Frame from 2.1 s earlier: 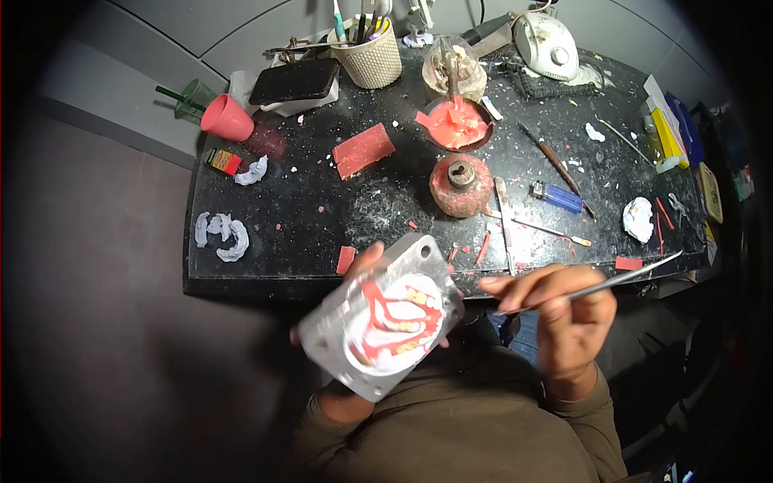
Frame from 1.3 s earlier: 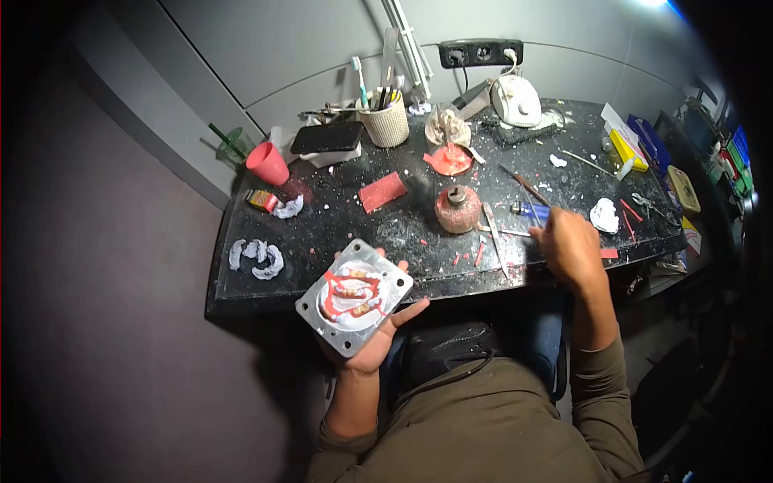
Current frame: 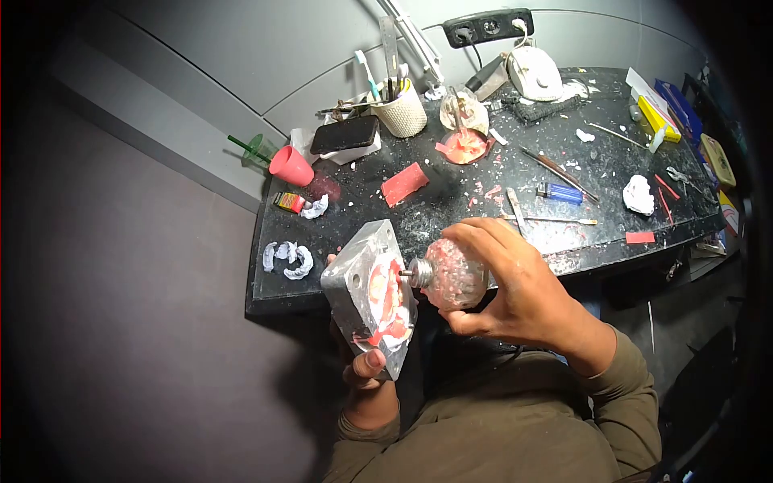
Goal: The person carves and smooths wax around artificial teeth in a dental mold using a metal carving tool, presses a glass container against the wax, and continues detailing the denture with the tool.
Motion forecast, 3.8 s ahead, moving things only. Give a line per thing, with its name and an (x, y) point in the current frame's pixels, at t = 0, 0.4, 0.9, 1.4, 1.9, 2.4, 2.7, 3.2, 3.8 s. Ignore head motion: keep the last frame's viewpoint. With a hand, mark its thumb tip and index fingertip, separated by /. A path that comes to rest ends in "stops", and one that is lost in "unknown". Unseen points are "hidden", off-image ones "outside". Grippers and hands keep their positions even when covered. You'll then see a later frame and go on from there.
metal denture flask with wax and teeth: hidden hidden hidden (370, 298) (370, 306) (373, 312) stops
round glass spirit lamp: (452, 274) (451, 273) (449, 273) (482, 245) (468, 272) (458, 289) (458, 293) (456, 298) (466, 276)
right hand: (454, 305)/(450, 233) (457, 305)/(452, 232) (455, 308)/(452, 234) (482, 281)/(490, 209) (473, 305)/(475, 231) (461, 324)/(461, 254) (462, 329)/(459, 257) (462, 335)/(460, 258) (469, 313)/(474, 238)

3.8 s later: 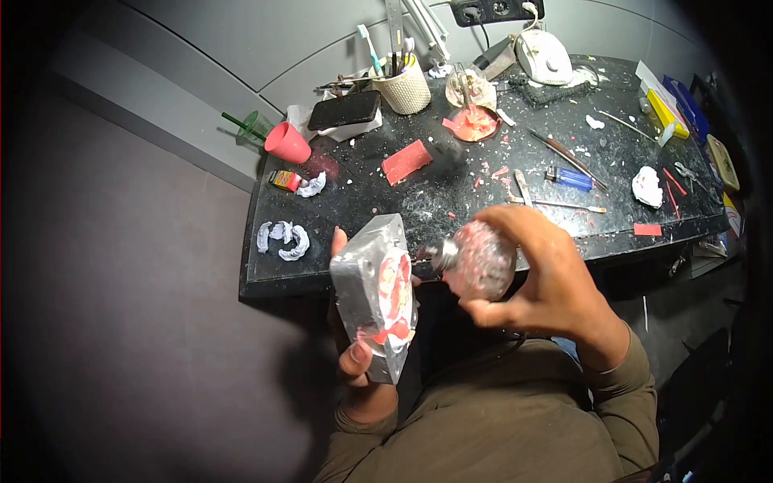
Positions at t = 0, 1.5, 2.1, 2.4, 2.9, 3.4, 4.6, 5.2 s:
metal denture flask with wax and teeth: (376, 297) (384, 309) (382, 320) (387, 319) (386, 319) (376, 303) (388, 313) (365, 249)
round glass spirit lamp: (477, 260) (495, 227) (472, 269) (464, 275) (468, 274) (485, 251) (483, 207) (482, 186)
left hand: (368, 347)/(344, 237) (403, 369)/(327, 247) (335, 346)/(361, 246) (355, 347)/(364, 245) (346, 339)/(359, 246) (298, 287)/(404, 255) (342, 275)/(413, 241) (298, 248)/(370, 218)
right hand: (479, 300)/(486, 219) (489, 268)/(505, 198) (478, 307)/(472, 228) (473, 313)/(462, 234) (477, 311)/(465, 232) (488, 286)/(487, 208) (478, 237)/(495, 177) (586, 203)/(591, 196)

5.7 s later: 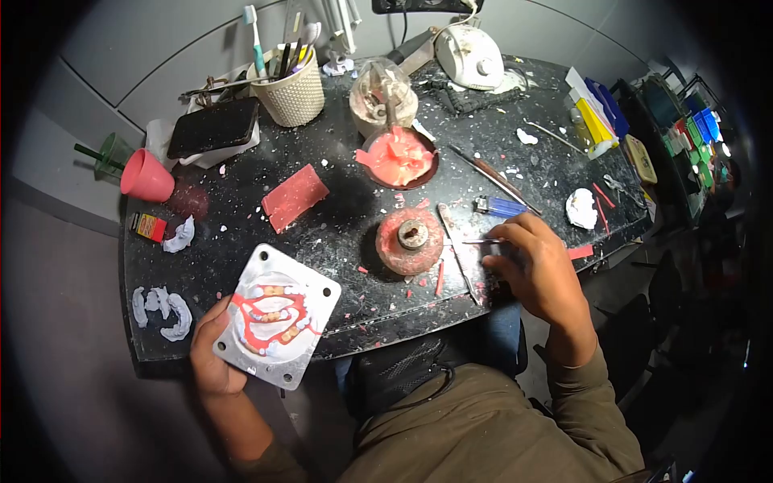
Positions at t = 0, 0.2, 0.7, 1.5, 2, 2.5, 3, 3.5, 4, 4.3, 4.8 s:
metal denture flask with wax and teeth: (277, 316) (279, 310) (276, 294) (279, 292) (286, 298) (285, 297) (293, 302) (295, 300) stops
thin metal scalpel with pale tip: (488, 242) (479, 235) (505, 216) hidden hidden hidden (311, 295) (298, 289) stops
left hand: (209, 313)/(242, 288) (199, 286)/(239, 289) (200, 281)/(244, 275) (309, 343)/(242, 256) (311, 342)/(249, 276) (312, 340)/(255, 267) (311, 348)/(272, 253) (347, 321)/(283, 254) (341, 317)/(291, 257) stops
right hand: (492, 258)/(499, 247) (507, 244)/(509, 234) (542, 230)/(541, 221) (581, 184)/(592, 166) (513, 248)/(516, 243) (429, 326)/(423, 316) (390, 305)/(381, 288) (373, 308)/(361, 286) (371, 310)/(363, 287) (372, 310)/(366, 291) (371, 312)/(363, 294)

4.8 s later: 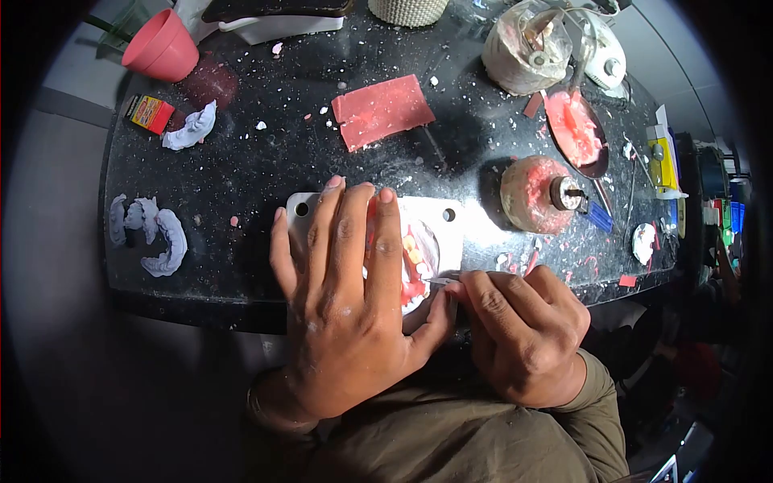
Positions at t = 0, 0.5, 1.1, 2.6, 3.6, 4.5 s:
right hand: (466, 296)/(474, 275) (463, 298)/(473, 279) (468, 286)/(473, 264) (471, 290)/(477, 263) (466, 286)/(472, 260) (463, 276)/(473, 264)

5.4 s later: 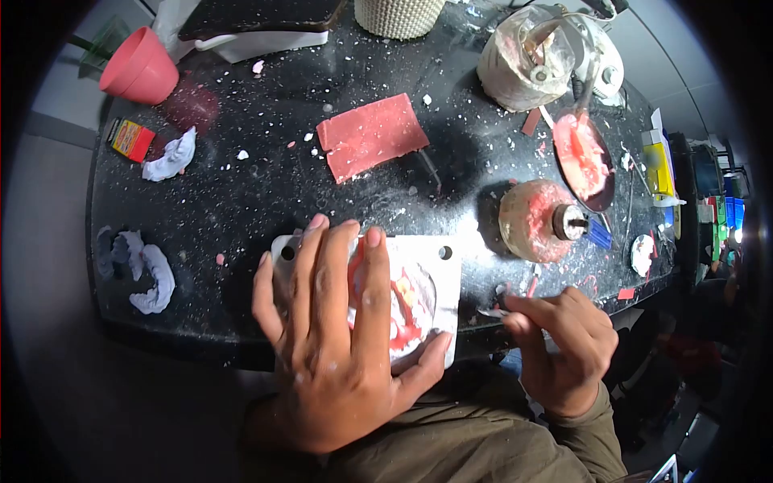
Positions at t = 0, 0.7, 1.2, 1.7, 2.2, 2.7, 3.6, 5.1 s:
metal denture flask with wax and teeth: (366, 299) (366, 301) (391, 307) (388, 328) (383, 324) (388, 325) (388, 327) (407, 309)
thin metal scalpel with pale tip: (500, 314) (506, 322) (506, 335) (416, 336) (402, 335) (407, 331) (416, 325) (595, 278)
left hand: (424, 337)/(376, 235) (348, 416)/(327, 273) (466, 413)/(401, 378) (378, 356)/(315, 293) (372, 340)/(328, 264) (370, 332)/(332, 269) (366, 332)/(330, 270) (373, 336)/(348, 274)
right hand: (500, 319)/(514, 301) (506, 328)/(531, 303) (504, 337)/(529, 327) (428, 351)/(449, 349) (414, 345)/(435, 345) (416, 340)/(438, 344) (439, 344)/(455, 354) (596, 281)/(606, 281)

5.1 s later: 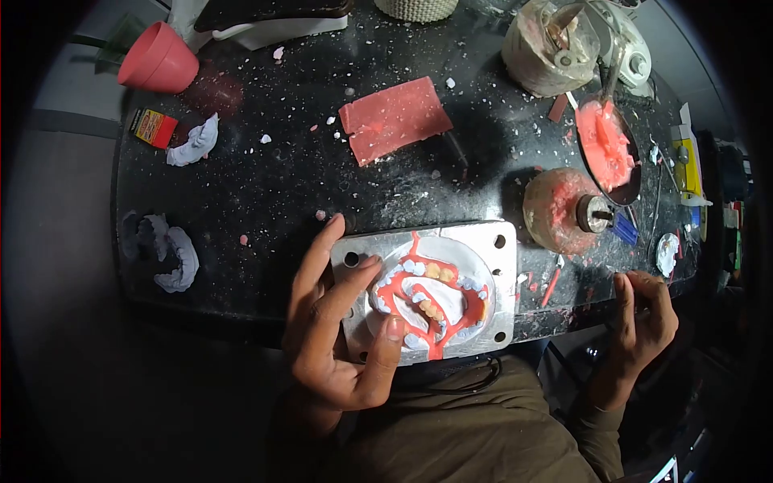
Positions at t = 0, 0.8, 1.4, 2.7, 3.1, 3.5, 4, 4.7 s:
metal denture flask with wax and teeth: (424, 293) (426, 293) (426, 293) (418, 277) stops
thin metal scalpel with pale tip: (618, 274) (619, 263) (603, 272) (498, 315) (496, 316) (494, 314) (495, 305) (494, 306)
left hand: (389, 319)/(366, 257) (382, 311)/(360, 257) (385, 308)/(359, 254) (360, 259)/(352, 219) (352, 258)/(352, 218) (353, 260)/(350, 217) (361, 262)/(349, 215) (367, 263)/(352, 213)
right hand: (619, 277)/(629, 279) (619, 266)/(629, 268) (603, 272)/(617, 275) (505, 321)/(531, 306) (507, 321)/(527, 305) (503, 311)/(530, 305) (508, 307)/(532, 296) (515, 302)/(539, 315)

